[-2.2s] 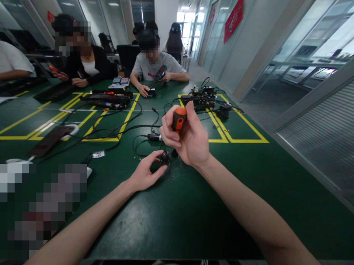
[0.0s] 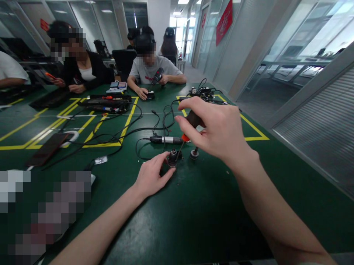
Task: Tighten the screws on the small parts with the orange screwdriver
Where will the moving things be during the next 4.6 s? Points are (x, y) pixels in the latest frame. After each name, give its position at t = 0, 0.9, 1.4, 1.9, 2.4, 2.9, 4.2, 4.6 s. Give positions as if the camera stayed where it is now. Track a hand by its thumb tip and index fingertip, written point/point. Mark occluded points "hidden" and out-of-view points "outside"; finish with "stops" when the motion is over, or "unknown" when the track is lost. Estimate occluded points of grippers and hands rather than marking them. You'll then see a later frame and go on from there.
left hand: (173, 167)/(171, 154) (173, 166)/(169, 164) (172, 166)/(170, 161) (172, 169)/(172, 146) (171, 168)/(171, 153) stops
right hand: (176, 119)/(177, 118) (176, 123)/(182, 125) (174, 125)/(180, 126) (176, 122)/(180, 128) (177, 119)/(180, 121) (180, 121)/(177, 122) (179, 121)/(175, 117) (179, 123)/(175, 118)

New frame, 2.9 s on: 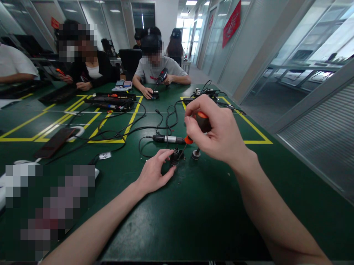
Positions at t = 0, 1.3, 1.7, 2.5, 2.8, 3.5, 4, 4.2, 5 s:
right hand: (185, 120)/(181, 122) (184, 121)/(180, 117) (184, 122)/(180, 118) (179, 121)/(180, 121) (184, 120)/(178, 122) (183, 120)/(179, 121) (181, 119)/(178, 120) (176, 120)/(181, 124) (180, 120)/(179, 123)

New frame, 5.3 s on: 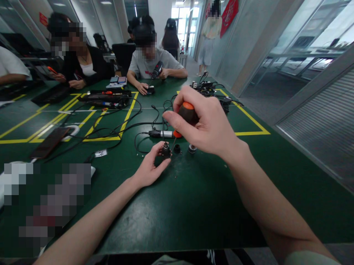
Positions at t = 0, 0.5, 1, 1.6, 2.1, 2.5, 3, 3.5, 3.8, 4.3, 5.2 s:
left hand: (168, 161)/(167, 142) (170, 161)/(169, 143) (167, 153)/(170, 145) (171, 160)/(170, 142) (171, 160)/(169, 140) (171, 160)/(169, 144) (172, 159)/(174, 149) (174, 163)/(174, 156) (173, 162)/(174, 157) (173, 163)/(171, 160) (172, 157)/(172, 161)
right hand: (167, 113)/(172, 116) (174, 113)/(172, 115) (172, 113)/(171, 109) (172, 114)/(171, 111) (173, 117)/(172, 110) (175, 119)/(172, 110) (170, 113)/(170, 108) (167, 115)/(170, 111) (165, 116)/(171, 112) (163, 119)/(170, 120) (164, 114)/(156, 98)

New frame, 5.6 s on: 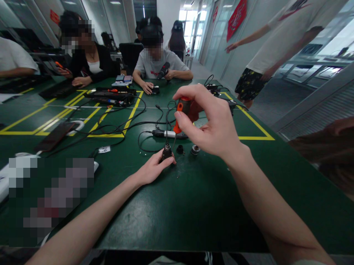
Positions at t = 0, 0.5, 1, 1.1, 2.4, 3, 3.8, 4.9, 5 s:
orange and black screwdriver: (178, 127) (174, 126) (179, 125) (179, 121) (188, 119) stops
right hand: (171, 115)/(167, 103) (170, 111)/(161, 100) (189, 88)/(170, 102) (190, 87)/(172, 103) (199, 78)/(180, 114) (197, 81)/(180, 113) (200, 80)/(178, 115) (194, 81)/(180, 115) (197, 80)/(180, 117)

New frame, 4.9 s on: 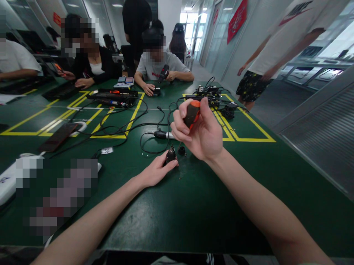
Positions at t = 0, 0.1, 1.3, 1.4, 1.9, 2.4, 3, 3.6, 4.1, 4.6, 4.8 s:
orange and black screwdriver: (190, 122) (190, 120) (183, 127) (182, 126) (182, 129) (184, 132) (198, 132) (206, 162) (200, 171) stops
black and silver cylindrical motor assembly: (170, 155) (170, 156) (168, 160) (168, 160) (171, 159) (171, 159) (170, 159) (169, 169) (164, 175) stops
left hand: (178, 160)/(177, 164) (178, 160)/(176, 163) (177, 166)/(173, 158) (176, 166)/(173, 156) (174, 167)/(174, 155) (174, 168)/(174, 152) (168, 167)/(175, 154) (173, 172)/(171, 166) (165, 178)/(167, 173) stops
right hand: (198, 85)/(184, 118) (201, 84)/(184, 119) (168, 133)/(175, 124) (169, 134)/(175, 118) (175, 134)/(170, 110) (183, 127)/(175, 115) (200, 123)/(206, 119) (209, 156)/(213, 162) (200, 172)/(201, 171) (200, 167)/(200, 167) (201, 163)/(201, 171)

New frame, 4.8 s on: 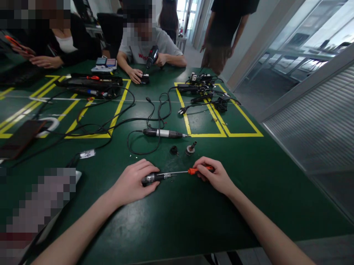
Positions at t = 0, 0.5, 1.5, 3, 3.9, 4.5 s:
right hand: (194, 165)/(194, 172) (194, 164)/(191, 172) (196, 167)/(196, 169) (192, 172)/(194, 171) (190, 169)/(193, 172) (192, 169)/(193, 174)

